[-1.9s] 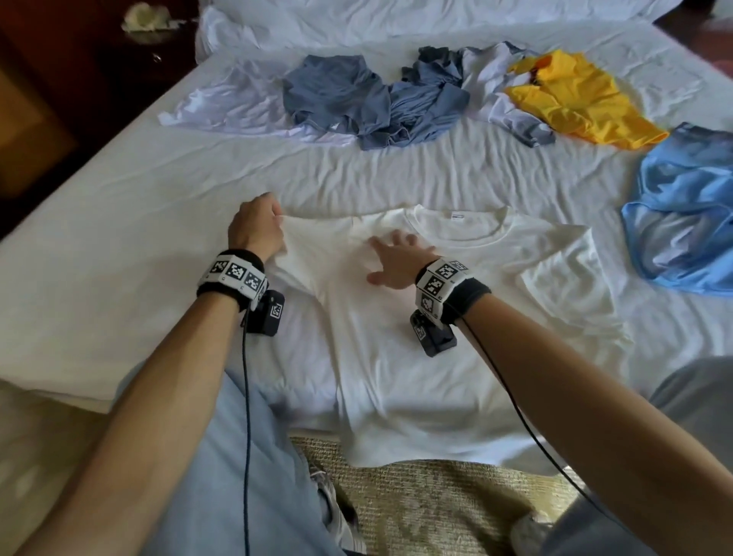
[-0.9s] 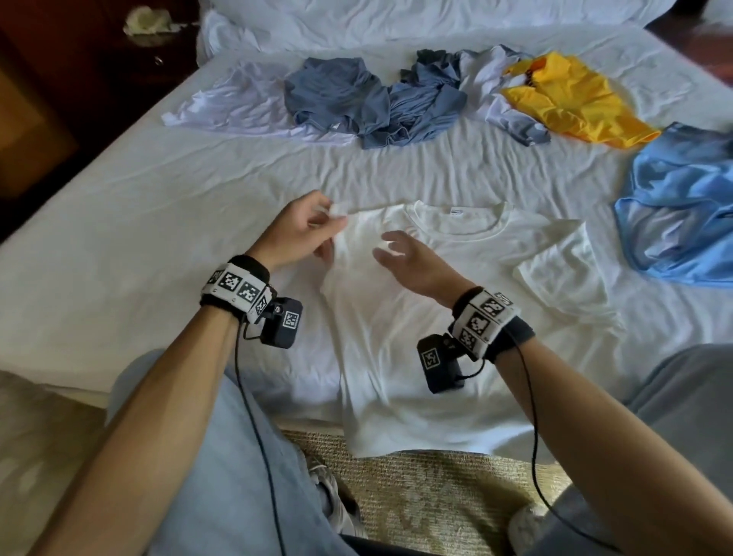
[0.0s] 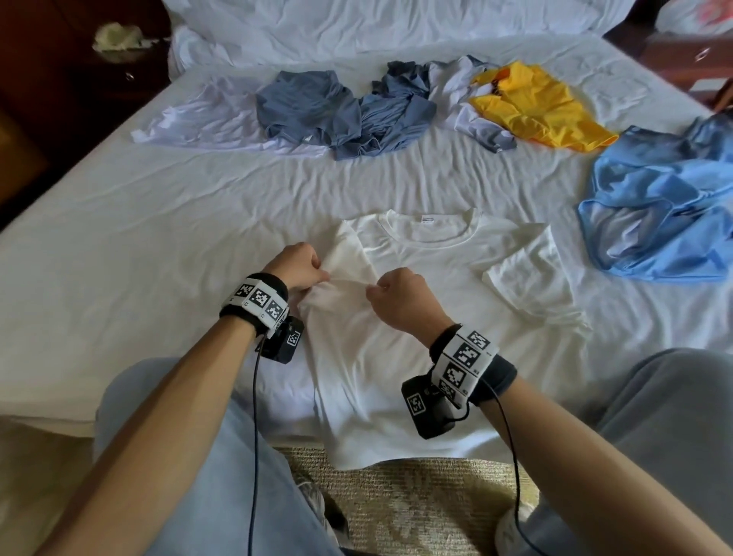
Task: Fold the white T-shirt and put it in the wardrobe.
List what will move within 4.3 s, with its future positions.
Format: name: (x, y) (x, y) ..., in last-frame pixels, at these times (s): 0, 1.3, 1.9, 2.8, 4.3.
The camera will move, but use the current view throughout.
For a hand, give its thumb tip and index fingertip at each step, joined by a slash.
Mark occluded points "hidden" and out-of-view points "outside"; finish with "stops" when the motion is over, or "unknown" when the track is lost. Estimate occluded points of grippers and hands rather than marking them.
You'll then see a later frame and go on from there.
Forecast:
white T-shirt: (441, 332) (432, 337) (442, 343) (442, 362) (448, 358)
left hand: (329, 272)/(317, 271) (330, 279)/(308, 280) (324, 297)/(308, 308) (305, 380)/(297, 374) (332, 326)/(313, 337)
right hand: (369, 285)/(379, 302) (428, 281)/(437, 256) (546, 301)/(579, 290) (588, 358)/(600, 369) (556, 344)/(582, 377)

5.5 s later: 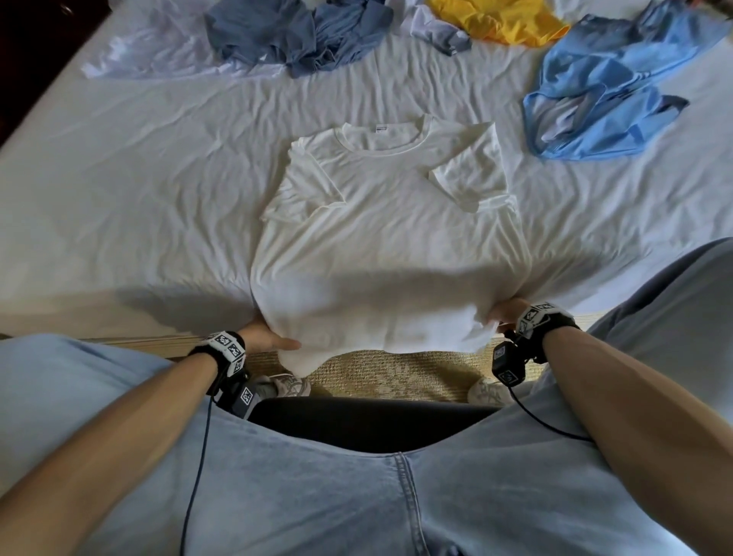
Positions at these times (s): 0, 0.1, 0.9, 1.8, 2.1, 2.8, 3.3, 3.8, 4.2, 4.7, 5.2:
white T-shirt: (389, 243) (388, 244) (388, 237) (398, 211) (397, 212) (399, 215) (398, 197) (395, 208) (392, 195) stops
left hand: (300, 352)/(290, 322) (300, 368)/(296, 338) (340, 285)/(339, 284) (334, 223)/(343, 201) (352, 208)/(350, 200) (338, 190)/(332, 206) (215, 140)/(231, 143) (254, 146)/(263, 145) (271, 124)/(279, 124) (279, 115)/(284, 117) (282, 136)/(286, 138)
right hand: (480, 329)/(488, 317) (477, 338)/(485, 325) (428, 271)/(432, 289) (461, 239)/(439, 206) (459, 236)/(445, 218) (453, 213)/(453, 203) (587, 119)/(589, 133) (530, 112)/(523, 128) (510, 103)/(508, 105) (499, 109)/(500, 107) (500, 106)/(495, 105)

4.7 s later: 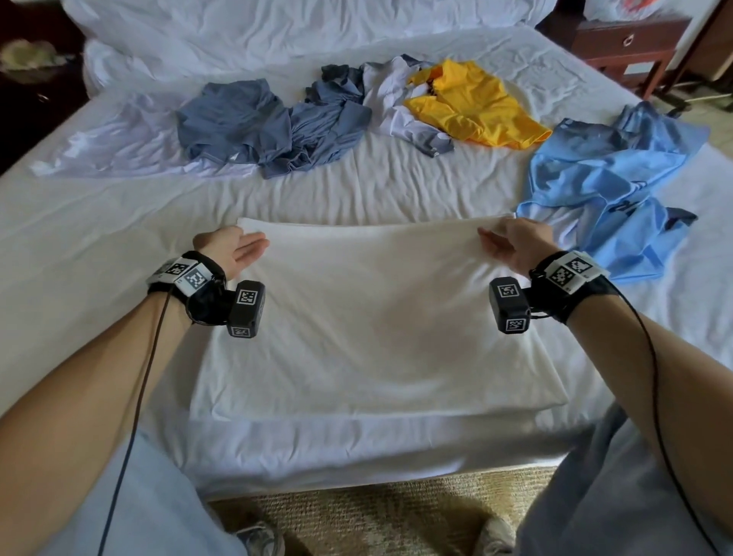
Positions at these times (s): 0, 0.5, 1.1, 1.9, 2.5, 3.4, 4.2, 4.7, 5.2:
white T-shirt: (376, 319) (374, 320) (376, 316) (403, 337) (400, 330) (402, 331) (422, 323) (374, 313) (326, 336)
left hand: (241, 233)/(248, 232) (246, 252)/(252, 251) (402, 360)/(406, 346) (548, 400)/(567, 378) (535, 392)/(551, 392) (559, 397)/(567, 387) (594, 355)/(609, 349) (352, 331)/(357, 328) (248, 393)/(248, 398)
right hand: (493, 223)/(494, 220) (494, 220)/(488, 218) (460, 297)/(452, 258) (527, 275)/(510, 270) (514, 241)/(496, 256) (517, 231)/(492, 249) (575, 210)/(537, 219) (415, 169)/(410, 170) (306, 241)/(298, 246)

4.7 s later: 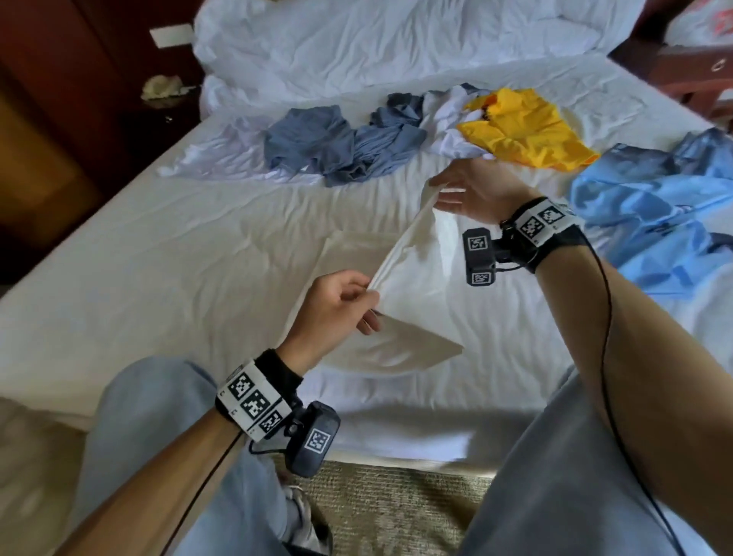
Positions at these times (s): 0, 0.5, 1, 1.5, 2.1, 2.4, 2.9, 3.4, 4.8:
white T-shirt: (395, 292) (356, 312) (352, 314) (350, 312) (357, 301) (357, 301) (357, 301) (360, 296) (375, 327)
left hand: (371, 297)/(376, 296) (289, 343)/(289, 347) (279, 354)/(282, 356) (278, 352)/(276, 362) (310, 316)/(308, 291) (322, 329)/(329, 292) (345, 367)/(348, 351) (332, 364)/(342, 357) (317, 299)/(309, 319)
right hand: (442, 178)/(436, 178) (349, 234)/(342, 236) (333, 245)/(327, 248) (317, 286)/(311, 263) (333, 279)/(335, 247) (374, 343)/(376, 300) (385, 384)/(378, 337) (398, 383)/(388, 359) (427, 291)/(427, 276)

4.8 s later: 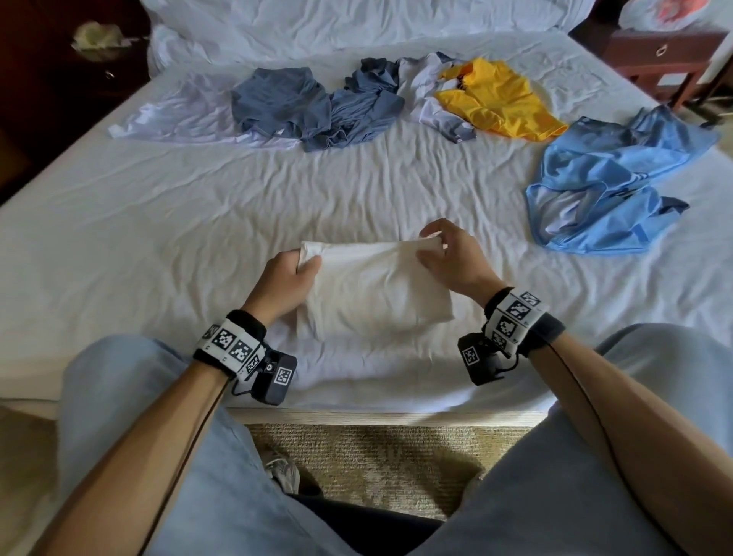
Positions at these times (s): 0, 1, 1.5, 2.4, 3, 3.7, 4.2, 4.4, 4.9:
white T-shirt: (373, 287) (366, 288) (368, 289) (363, 213) outside hidden hidden hidden hidden
left hand: (316, 259)/(307, 280) (319, 262)/(309, 265) (359, 302)/(346, 267) (371, 183)/(356, 175) outside unknown
right hand: (424, 250)/(423, 236) (382, 285)/(383, 254) (387, 272)/(402, 246) (368, 152)/(375, 93) outside unknown

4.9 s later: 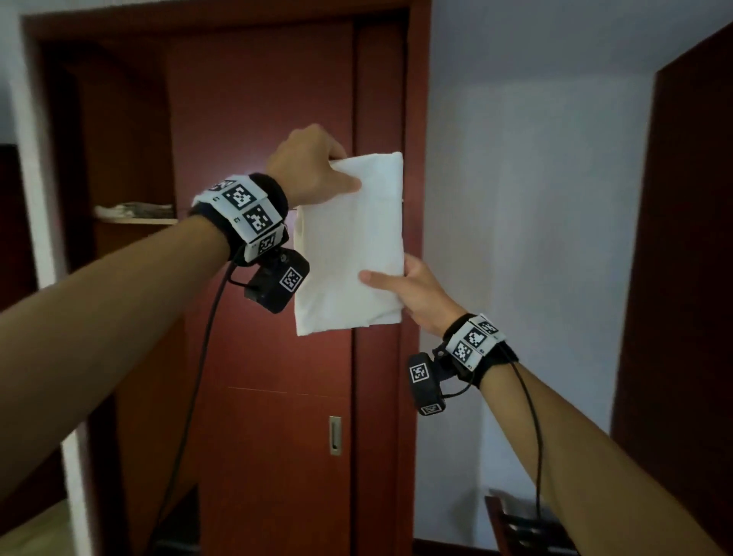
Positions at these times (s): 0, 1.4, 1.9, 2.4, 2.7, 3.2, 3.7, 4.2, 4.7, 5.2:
white T-shirt: (349, 244) (133, 193) (124, 183) (130, 194) (131, 198) (131, 202) (134, 201) (133, 198) (136, 202) (125, 203)
left hand: (355, 185)/(335, 189) (113, 192)/(102, 196) (103, 189)/(102, 191) (114, 196)/(119, 202) (112, 196)/(118, 202) (111, 197)/(108, 206) (120, 193)/(115, 207) (118, 192)/(113, 208) (123, 200)/(124, 211) (122, 204)/(123, 210)
right hand: (361, 278)/(366, 260) (156, 185)/(153, 173) (141, 166)/(148, 150) (135, 186)/(136, 174) (137, 193)/(137, 186) (146, 197)/(144, 192) (143, 201)/(145, 201) (140, 199)/(150, 193) (150, 198)/(146, 191) (128, 203)/(138, 204)

